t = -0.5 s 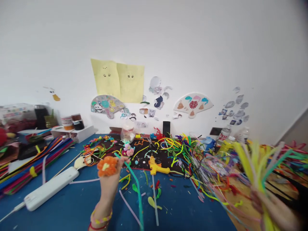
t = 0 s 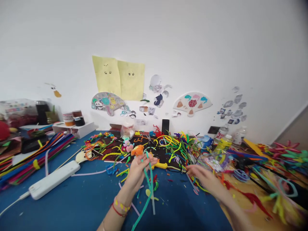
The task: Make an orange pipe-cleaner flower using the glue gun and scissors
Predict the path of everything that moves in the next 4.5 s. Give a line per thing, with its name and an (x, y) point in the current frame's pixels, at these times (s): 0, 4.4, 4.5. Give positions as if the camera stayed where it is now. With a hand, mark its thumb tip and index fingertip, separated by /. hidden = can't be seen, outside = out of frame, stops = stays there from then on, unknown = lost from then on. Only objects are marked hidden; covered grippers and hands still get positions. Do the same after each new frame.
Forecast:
teal pipe cleaner: (151, 189) (141, 162) (140, 161)
left hand: (151, 159)/(149, 158) (142, 154)/(140, 166) (142, 154)/(139, 165)
right hand: (195, 168)/(189, 169) (170, 135)/(168, 134) (169, 133)/(170, 133)

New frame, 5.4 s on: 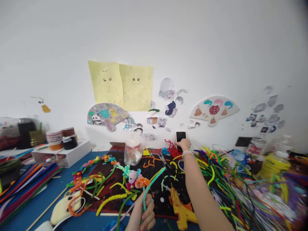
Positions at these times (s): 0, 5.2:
right hand: (181, 141)/(184, 140) (203, 139)/(202, 138)

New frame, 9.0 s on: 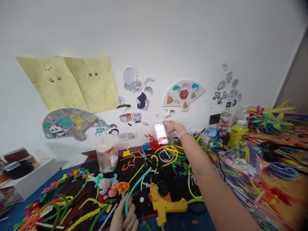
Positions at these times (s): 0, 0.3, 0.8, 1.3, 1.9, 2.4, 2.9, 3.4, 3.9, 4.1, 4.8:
orange pipe-cleaner flower with teal stem: (122, 187) (121, 190) (132, 196) (115, 192) (110, 224) stops
teal pipe cleaner: (128, 199) (127, 208) outside outside outside outside (153, 230) outside (138, 224) (139, 216) (150, 207)
smartphone: (161, 133) (159, 136) (159, 142) stops
left hand: (128, 193)/(129, 210) (129, 194)/(130, 213) (140, 206)/(142, 219) (122, 205)/(126, 212) outside outside outside outside outside outside outside
right hand: (164, 130)/(163, 123) (166, 134)/(163, 128) (161, 222)/(154, 196) (165, 218)/(157, 218) outside (172, 206)/(166, 204) (188, 178)/(183, 173) outside outside outside outside

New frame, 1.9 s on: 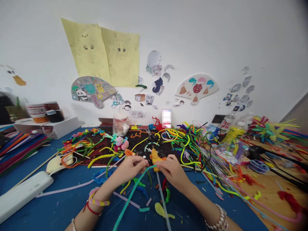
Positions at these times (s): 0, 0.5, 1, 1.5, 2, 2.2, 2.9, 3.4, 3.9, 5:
teal pipe cleaner: (133, 191) (143, 168) (155, 162) (148, 155) (148, 155) (149, 152) (156, 150) (144, 153) (148, 142) (167, 152)
left hand: (147, 160)/(147, 169) (150, 163)/(152, 167) (152, 165)/(151, 173) (151, 160)/(152, 164) (160, 174)/(156, 176) (159, 171)/(157, 170) (156, 166)/(159, 166) (151, 158)/(151, 159) (152, 159)/(150, 160) (152, 175)/(151, 180)
right hand: (159, 166)/(154, 166) (170, 155)/(165, 155) (184, 143)/(181, 141) (160, 175)/(153, 170) (154, 184)/(151, 184) (155, 183)/(151, 186) (160, 170)/(158, 171) (161, 163)/(160, 156) (160, 165)/(160, 160) (153, 173)/(153, 171)

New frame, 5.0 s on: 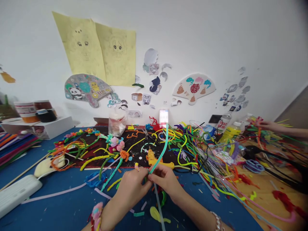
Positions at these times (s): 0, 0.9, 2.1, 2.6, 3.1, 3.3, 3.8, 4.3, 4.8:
teal pipe cleaner: (163, 153) (160, 157) (164, 150) (171, 155) (166, 155) (165, 155) (162, 154) (163, 153) (160, 158)
left hand: (148, 177)/(146, 182) (154, 172)/(152, 175) (161, 173)/(158, 178) (161, 170)/(161, 175) (164, 174)/(162, 183) (164, 174)/(163, 184) (169, 177)/(168, 187) (169, 177)/(167, 186) (167, 179)/(166, 187)
right hand: (148, 176)/(148, 173) (153, 169)/(150, 167) (157, 165)/(154, 163) (163, 161)/(162, 160) (160, 162)/(158, 163) (162, 162)/(160, 164) (163, 161)/(162, 168) (162, 161)/(163, 169) (159, 165)/(160, 170)

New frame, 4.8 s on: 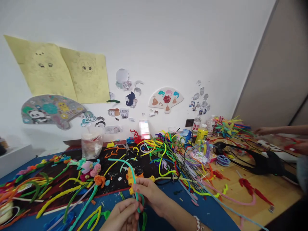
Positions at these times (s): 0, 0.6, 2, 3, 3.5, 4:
teal pipe cleaner: (134, 178) (143, 177) (138, 172) (143, 175) (137, 179) (140, 171)
left hand: (140, 200)/(142, 210) (128, 193)/(132, 199) (133, 196)/(135, 204) (133, 196)/(136, 204) unknown
right hand: (131, 187)/(134, 191) (133, 189)/(136, 190) (133, 188)/(132, 190) (135, 188)/(132, 186) (130, 205)/(127, 206) (134, 188)/(130, 189)

